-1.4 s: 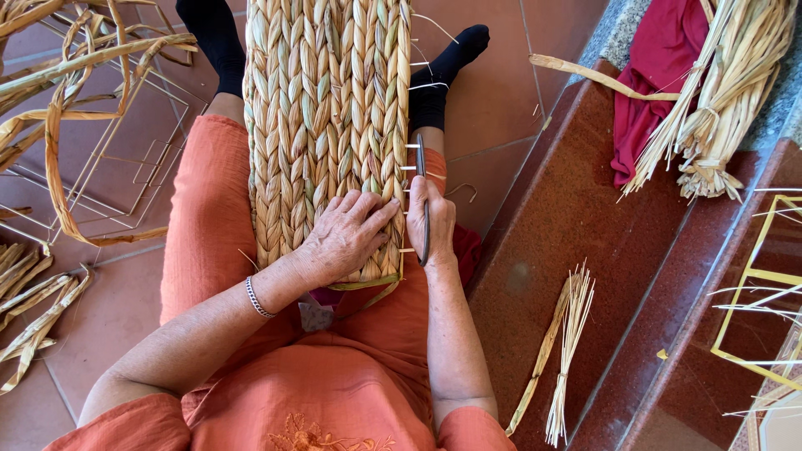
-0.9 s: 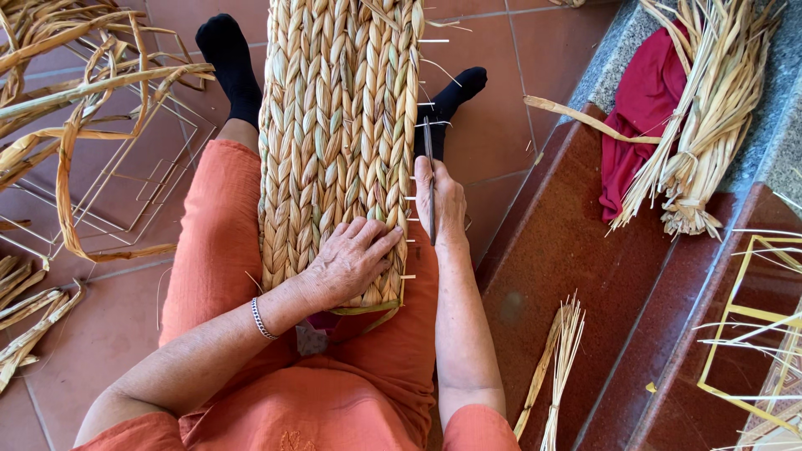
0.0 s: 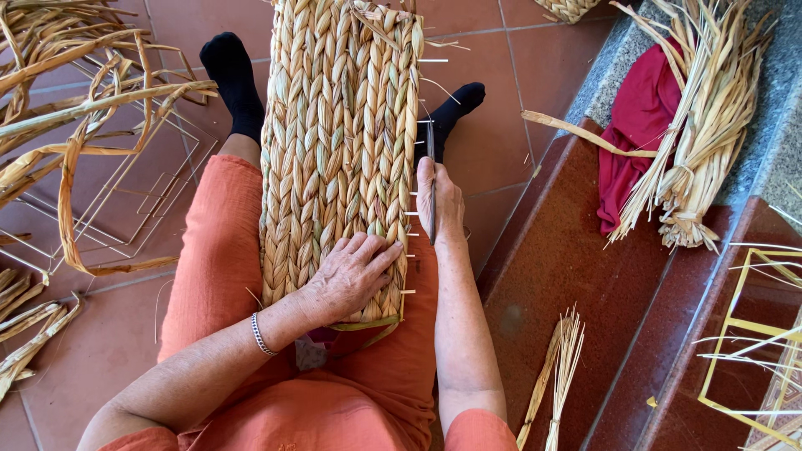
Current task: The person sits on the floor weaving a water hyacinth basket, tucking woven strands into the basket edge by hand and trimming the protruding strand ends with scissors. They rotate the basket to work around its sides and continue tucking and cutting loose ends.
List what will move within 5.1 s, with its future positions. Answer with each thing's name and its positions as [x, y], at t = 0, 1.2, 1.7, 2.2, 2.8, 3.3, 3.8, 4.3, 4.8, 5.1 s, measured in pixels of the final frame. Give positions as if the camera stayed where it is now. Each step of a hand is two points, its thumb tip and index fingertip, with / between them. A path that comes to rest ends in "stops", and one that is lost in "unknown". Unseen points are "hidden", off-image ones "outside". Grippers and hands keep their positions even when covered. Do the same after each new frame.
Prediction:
dark metal scissors: [431, 179] [436, 140] [433, 135] [438, 125] [438, 115] [438, 109] [445, 101] [465, 188] [451, 216] [426, 161]
left hand: [389, 278]/[405, 241] [389, 280]/[403, 242] [386, 283]/[401, 245] [386, 283]/[401, 245] [385, 285]/[402, 246] [387, 288]/[403, 248] [387, 292]/[403, 249] [315, 224]/[316, 201] [322, 132]/[324, 127] [355, 104]/[340, 85]
right hand: [427, 159]/[425, 166] [443, 108]/[408, 134] [433, 103]/[414, 128] [434, 101]/[428, 119] [432, 87]/[424, 119] [438, 73]/[421, 99] [442, 62]/[432, 110] [472, 164]/[443, 174] [433, 216]/[456, 183] [409, 178]/[432, 135]

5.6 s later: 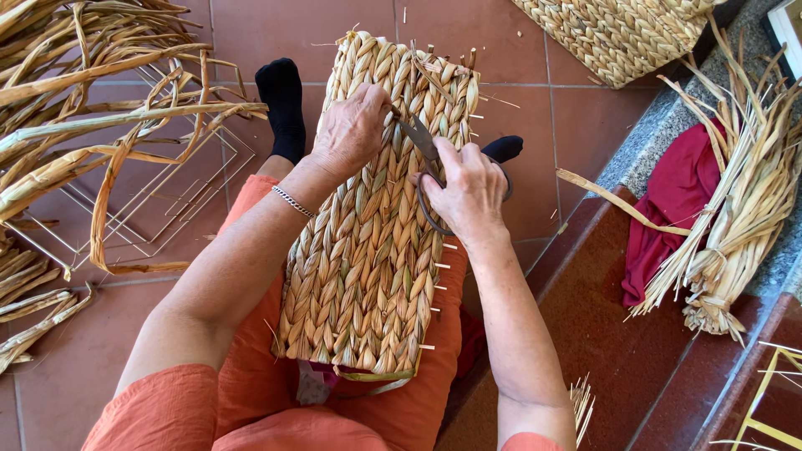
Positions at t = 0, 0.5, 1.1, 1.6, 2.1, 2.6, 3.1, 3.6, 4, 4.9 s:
woven water hyacinth basket: [380, 207] [379, 208] [378, 204] [378, 204] [376, 210] [375, 214] [370, 219] [369, 219] [365, 226] [361, 254]
dark metal scissors: [435, 163] [422, 157] [496, 224] [461, 309] [417, 270] [411, 264] [417, 277] [384, 270] [377, 273] [464, 347]
left hand: [392, 100]/[393, 94] [397, 90]/[399, 84] [280, 121]/[272, 103] [294, 276]/[291, 249] [386, 210]/[386, 208] [389, 188]/[385, 197] [335, 263]/[327, 250] [336, 249]/[331, 247] [335, 248]/[331, 245] [228, 290]/[243, 280]
right hand: [424, 179]/[440, 139] [407, 163]/[425, 127] [487, 213]/[491, 201] [435, 313]/[466, 284] [403, 280]/[413, 240] [398, 270]/[408, 235] [398, 296]/[420, 254] [378, 292]/[374, 250] [370, 285]/[371, 248] [441, 357]/[457, 310]

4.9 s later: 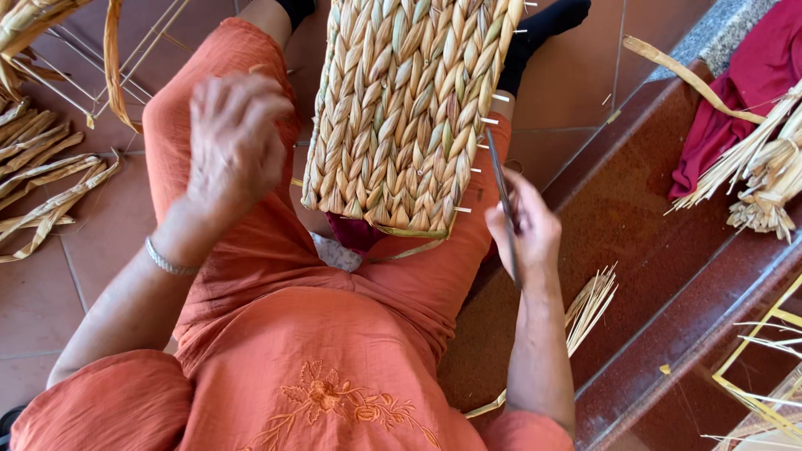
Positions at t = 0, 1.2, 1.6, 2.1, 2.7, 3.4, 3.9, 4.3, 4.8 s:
woven water hyacinth basket: [414, 88] [414, 88] [393, 58] [411, 50] [459, 48] [501, 107] [479, 109] [477, 120] [477, 125]
dark metal scissors: [506, 207] [481, 235] [546, 177] [544, 10] [578, 138] [483, 263] [463, 316] [464, 303] [467, 289]
left hand: [258, 131]/[274, 118] [345, 238]/[329, 212] [336, 34]/outside outside outside [407, 170]/[374, 71] [431, 249]/[433, 225] [458, 238]/[464, 227] [446, 251]/[452, 245]
right hand: [483, 213]/[500, 172] [459, 229]/[478, 215] [521, 161]/[538, 147] outside [548, 114]/[601, 91] [462, 256]/[494, 240] [484, 333]/[442, 281] [477, 311]/[443, 273] [480, 295]/[441, 262]

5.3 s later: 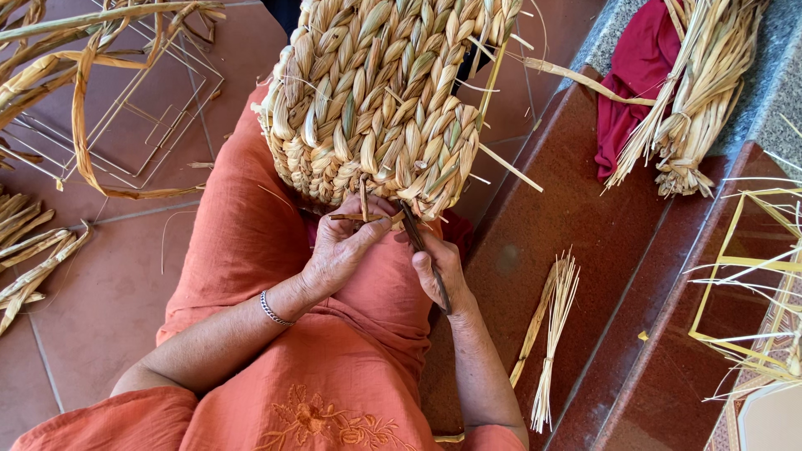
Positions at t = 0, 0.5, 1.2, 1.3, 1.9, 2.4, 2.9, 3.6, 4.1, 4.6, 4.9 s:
woven water hyacinth basket: [386, 98] [396, 85] [390, 85] [392, 84] [392, 85] [389, 86] [393, 83] [393, 89] stops
dark metal scissors: [424, 254] [413, 253] [394, 241] [394, 235] [402, 242] [392, 248] [389, 239] [382, 234] stops
left hand: [388, 220]/[395, 213] [346, 217]/[355, 201] [354, 208]/[361, 212] [357, 208]/[363, 214] [355, 238]/[346, 238] [350, 193]/[342, 191] [356, 194]/[346, 185] [343, 202]/[339, 199] stops
right hand: [420, 256]/[403, 239] [411, 265]/[390, 241] [410, 242]/[373, 234] [410, 235]/[373, 227] [401, 252]/[379, 226] [399, 246]/[367, 237] [394, 234]/[366, 215] [378, 232]/[367, 231] [377, 233]/[368, 229] [374, 232]/[367, 211] [372, 232]/[367, 225]

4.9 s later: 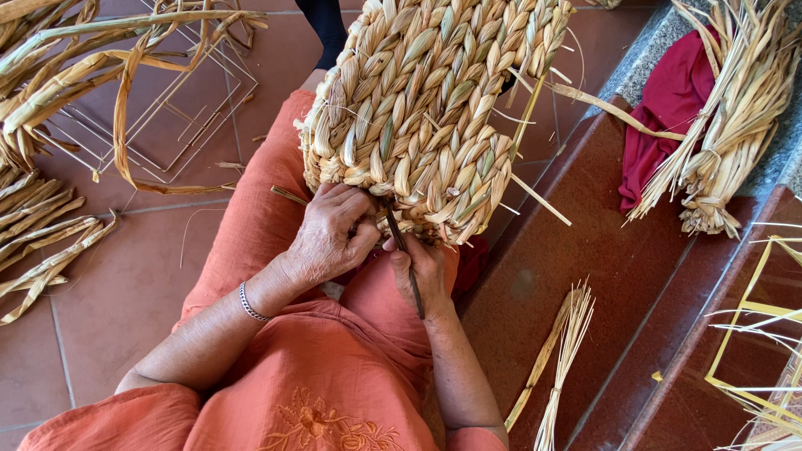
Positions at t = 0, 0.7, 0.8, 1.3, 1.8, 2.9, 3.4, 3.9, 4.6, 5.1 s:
woven water hyacinth basket: [429, 113] [426, 111] [425, 108] [431, 104] [435, 94] [441, 98] [439, 102] [442, 101] [446, 102] [430, 121]
dark metal scissors: [403, 253] [422, 288] [436, 299] [478, 308] [472, 294] [486, 301] [461, 302] [457, 295] [457, 287] [476, 321]
left hand: [364, 219]/[365, 217] [373, 227]/[368, 218] [391, 232]/[389, 219] [445, 222]/[467, 198] [453, 234]/[465, 215] [443, 266]/[420, 253] [451, 243]/[454, 236] [451, 251]/[458, 242] [444, 251]/[448, 247] [420, 260]/[417, 250]
right hand: [394, 249]/[388, 240] [412, 294]/[403, 268] [435, 308]/[413, 279] [525, 305]/[448, 286] [517, 264]/[436, 288] [542, 295]/[457, 297] [510, 286]/[428, 302] [511, 266]/[433, 301] [504, 264]/[434, 292] [506, 325]/[444, 314]

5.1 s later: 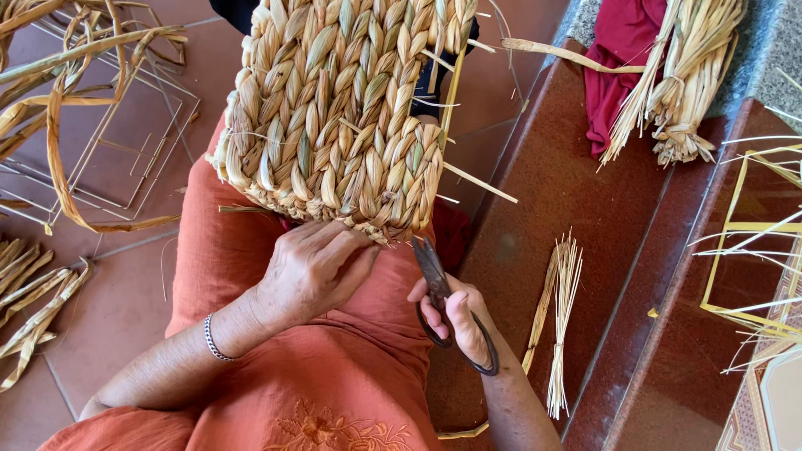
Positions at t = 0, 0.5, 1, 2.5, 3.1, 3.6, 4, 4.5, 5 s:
woven water hyacinth basket: [345, 110] [344, 110] [346, 106] [349, 109] [345, 103] [344, 101] [342, 99] [341, 97] [333, 93]
dark metal scissors: [445, 301] [452, 278] [442, 265] [445, 280] [460, 249] [440, 251] [471, 240] [446, 227] [426, 220]
left hand: [372, 253]/[365, 243] [377, 244]/[381, 245] [383, 247]/[386, 245] [398, 278]/[388, 279] [382, 203]/[381, 199] [381, 206]/[381, 199] [336, 203]/[344, 202] [360, 188]/[359, 181] [361, 168]/[365, 161]
right hand: [469, 300]/[417, 299] [436, 292]/[433, 272] [404, 281]/[443, 244] [412, 295]/[449, 268] [422, 277]/[447, 212] [403, 262]/[427, 196] [439, 270]/[461, 202] [426, 253]/[432, 183] [405, 232]/[403, 166]

